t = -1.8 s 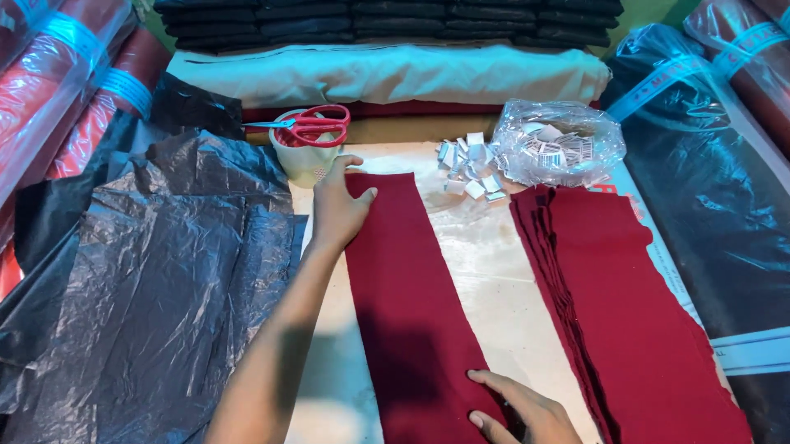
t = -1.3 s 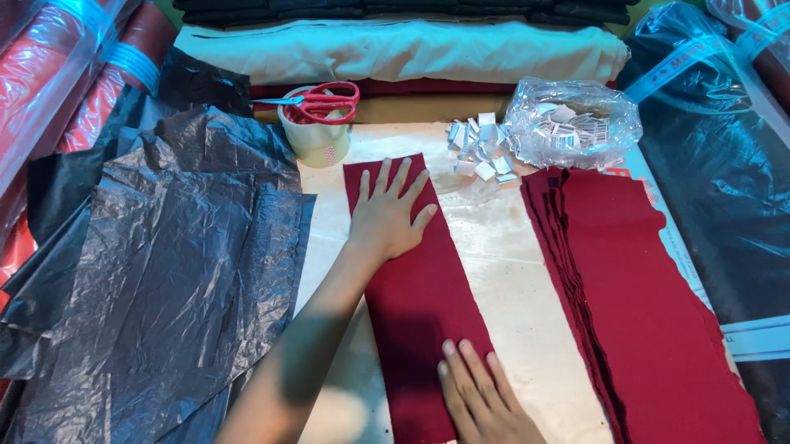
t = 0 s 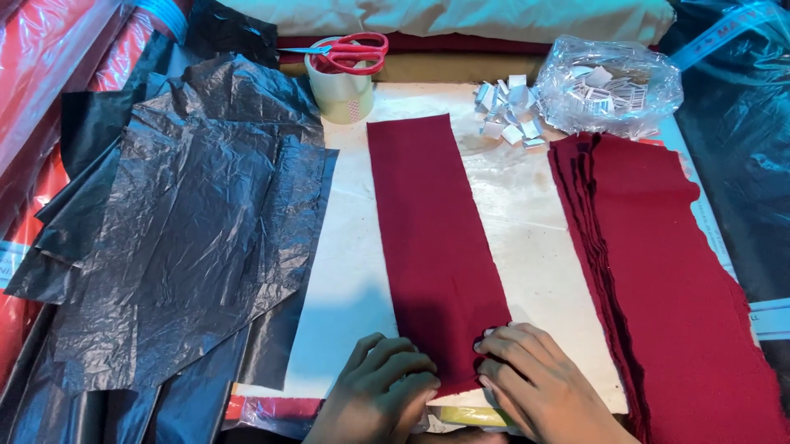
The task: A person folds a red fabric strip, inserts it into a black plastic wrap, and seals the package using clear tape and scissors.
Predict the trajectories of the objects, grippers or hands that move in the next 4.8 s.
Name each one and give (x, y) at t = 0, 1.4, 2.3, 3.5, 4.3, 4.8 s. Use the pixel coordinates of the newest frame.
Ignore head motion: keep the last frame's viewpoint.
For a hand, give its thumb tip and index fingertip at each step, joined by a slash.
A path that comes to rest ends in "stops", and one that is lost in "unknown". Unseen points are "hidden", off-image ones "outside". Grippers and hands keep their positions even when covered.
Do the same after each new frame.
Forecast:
red fabric strip: (434, 253) (436, 250) (430, 231) (432, 243) stops
left hand: (435, 388)/(435, 379) (422, 156)/(436, 133) (434, 120)/(434, 116) (455, 156)/(440, 120) (437, 152)/(440, 127) (438, 154)/(439, 126)
right hand: (481, 379)/(479, 371) (410, 367)/(417, 292) (436, 327)/(420, 288) (417, 360)/(421, 292) (406, 243)/(425, 193) (398, 374)/(398, 287)

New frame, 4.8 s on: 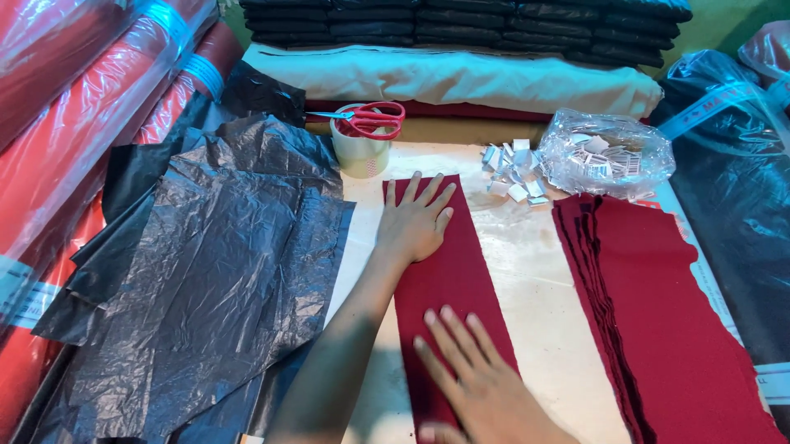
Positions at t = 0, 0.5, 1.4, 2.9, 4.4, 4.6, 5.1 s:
red fabric strip: (449, 296) (449, 296) (448, 298) (447, 287) (440, 276) stops
left hand: (452, 209)/(452, 182) (451, 209)/(451, 182) (408, 196)/(408, 179) (419, 360)/(429, 350) (455, 375)/(460, 327) (455, 374)/(456, 331) (446, 376)/(456, 334)
right hand: (412, 431)/(415, 340) (400, 428)/(404, 339) (465, 227)/(472, 196) (507, 374)/(504, 358) (473, 366)/(462, 313) (468, 373)/(461, 321) (495, 369)/(466, 333)

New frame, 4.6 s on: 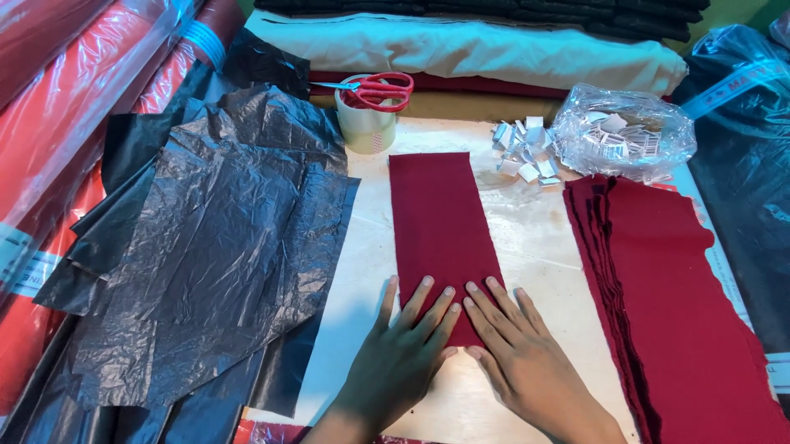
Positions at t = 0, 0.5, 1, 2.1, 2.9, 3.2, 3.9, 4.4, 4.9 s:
red fabric strip: (443, 253) (445, 255) (447, 272) (447, 266) (443, 288) (442, 285) (444, 282) (443, 275) (431, 274)
left hand: (456, 352)/(458, 309) (446, 353)/(457, 312) (409, 353)/(421, 324) (438, 348)/(444, 299) (413, 321)/(397, 275) (440, 347)/(445, 294) (421, 329)/(422, 289) (423, 259)/(403, 230) (434, 309)/(413, 244)
right hand: (468, 351)/(463, 299) (496, 348)/(468, 311) (495, 353)/(486, 311) (459, 358)/(462, 290) (483, 325)/(502, 273) (447, 354)/(453, 287) (487, 320)/(468, 291) (468, 276)/(483, 239) (451, 293)/(451, 250)

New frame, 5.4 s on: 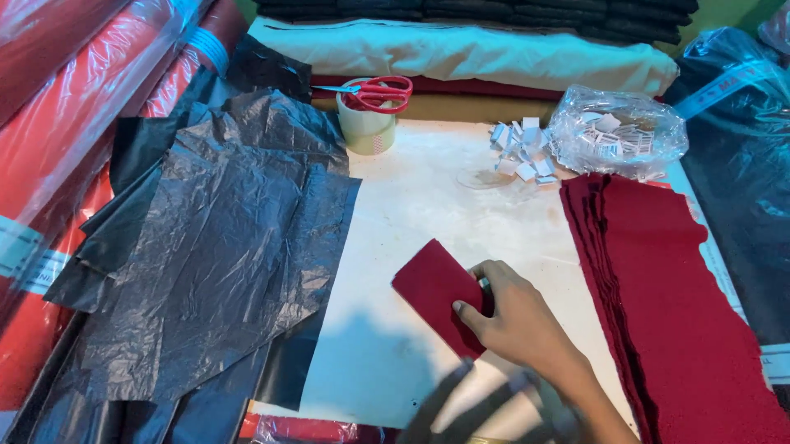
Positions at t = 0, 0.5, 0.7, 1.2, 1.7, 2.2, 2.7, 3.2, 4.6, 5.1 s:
red fabric strip: (441, 295) (546, 227) stops
black plastic wrap sheet: (257, 247) (257, 247) (257, 247) (246, 256) (367, 220) (404, 240) (413, 243) (442, 283) (467, 291) (470, 287)
left hand: (476, 363)/(475, 312) (510, 311)/(509, 270) (488, 322)/(491, 292) (262, 305)/(253, 285) (445, 327)/(438, 313) (428, 325)/(421, 311) (403, 215)/(411, 189) (428, 214)/(439, 204) (408, 246)/(422, 204) (412, 253)/(422, 218)
right hand: (458, 306)/(469, 289) (558, 241)/(574, 205) (535, 251)/(546, 219) (525, 266)/(531, 227) (523, 268)/(529, 229) (472, 296)/(468, 270) (473, 295)/(466, 268) (490, 285)/(503, 300) (492, 294)/(477, 285) (502, 286)/(499, 295)

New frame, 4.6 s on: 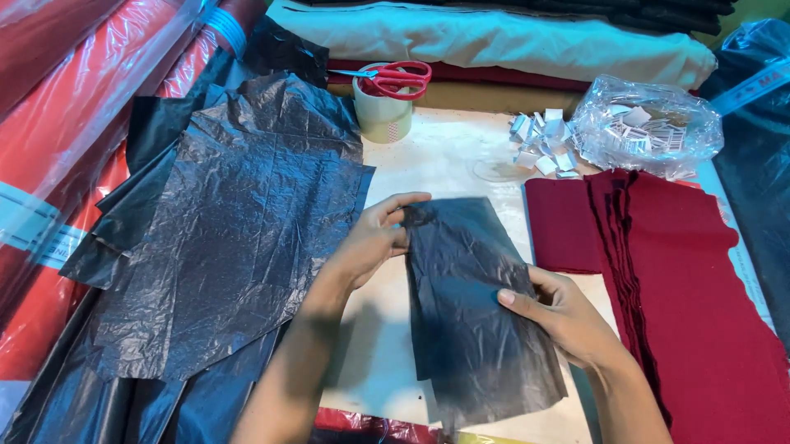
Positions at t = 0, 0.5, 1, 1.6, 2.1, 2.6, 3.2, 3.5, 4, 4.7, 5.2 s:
red fabric strip: (562, 224) (562, 224) (562, 224) (562, 224) (562, 224) (562, 224) (560, 226) (558, 230) (534, 239) (499, 243) (458, 279)
black plastic wrap sheet: (475, 290) (478, 285) (421, 276) (440, 263) (409, 231) (401, 221) (392, 226) (395, 228) (392, 227) (396, 222) (385, 230)
left hand: (416, 241)/(430, 199) (419, 249)/(431, 213) (384, 213)/(382, 217) (362, 210)/(360, 230) (359, 213)/(357, 198) (448, 258)/(456, 243) (457, 264)/(462, 262) (463, 264)/(468, 274) (465, 260)/(467, 270) (428, 230)/(427, 240) (397, 218)/(413, 219)
right hand: (501, 293)/(485, 284) (511, 285)/(508, 295) (506, 296)/(505, 297) (545, 297)/(534, 307) (538, 309)/(521, 282) (548, 282)/(549, 266) (543, 265)/(562, 237) (568, 257)/(569, 241) (537, 261)/(575, 240) (518, 248)/(519, 219) (474, 281)/(463, 246)

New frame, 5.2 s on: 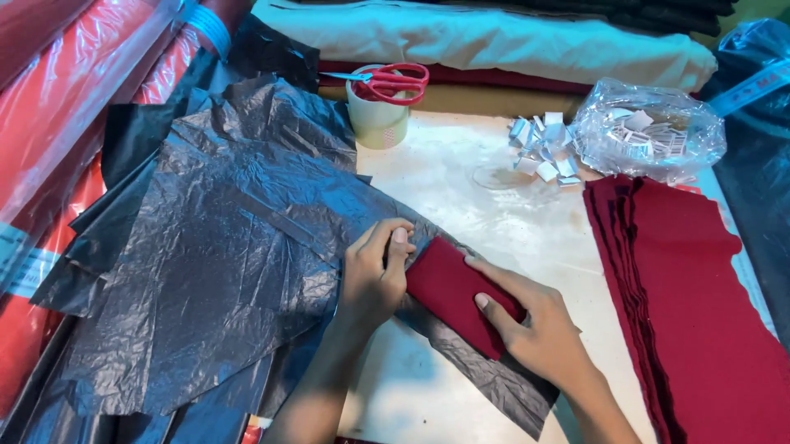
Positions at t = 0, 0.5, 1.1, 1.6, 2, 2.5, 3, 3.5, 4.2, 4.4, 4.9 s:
red fabric strip: (463, 295) (449, 297) (441, 295) (444, 291) hidden hidden hidden hidden hidden hidden hidden
black plastic wrap sheet: (385, 244) (385, 245) (373, 244) (380, 219) (503, 310) (522, 336) (494, 322) (494, 322) (495, 321) (492, 320) (484, 319)
left hand: (397, 231)/(413, 231) (382, 240)/(388, 231) (301, 222)/(300, 202) (334, 212)/(343, 183) (495, 339)/(526, 335) (451, 291)/(461, 259) (470, 300)/(478, 264) (468, 308)/(476, 267) (468, 309)/(474, 262) (461, 301)/(465, 251) (417, 262)/(416, 235)
right hand: (479, 296)/(467, 258) (472, 300)/(464, 260) (465, 296)/(460, 259) (457, 323)/(462, 269) (566, 315)/(557, 261) (645, 289)/(576, 287) (470, 346)/(488, 283) (467, 361)/(491, 285) (467, 361)/(508, 283) (476, 361)/(506, 282) (508, 353)/(517, 346)

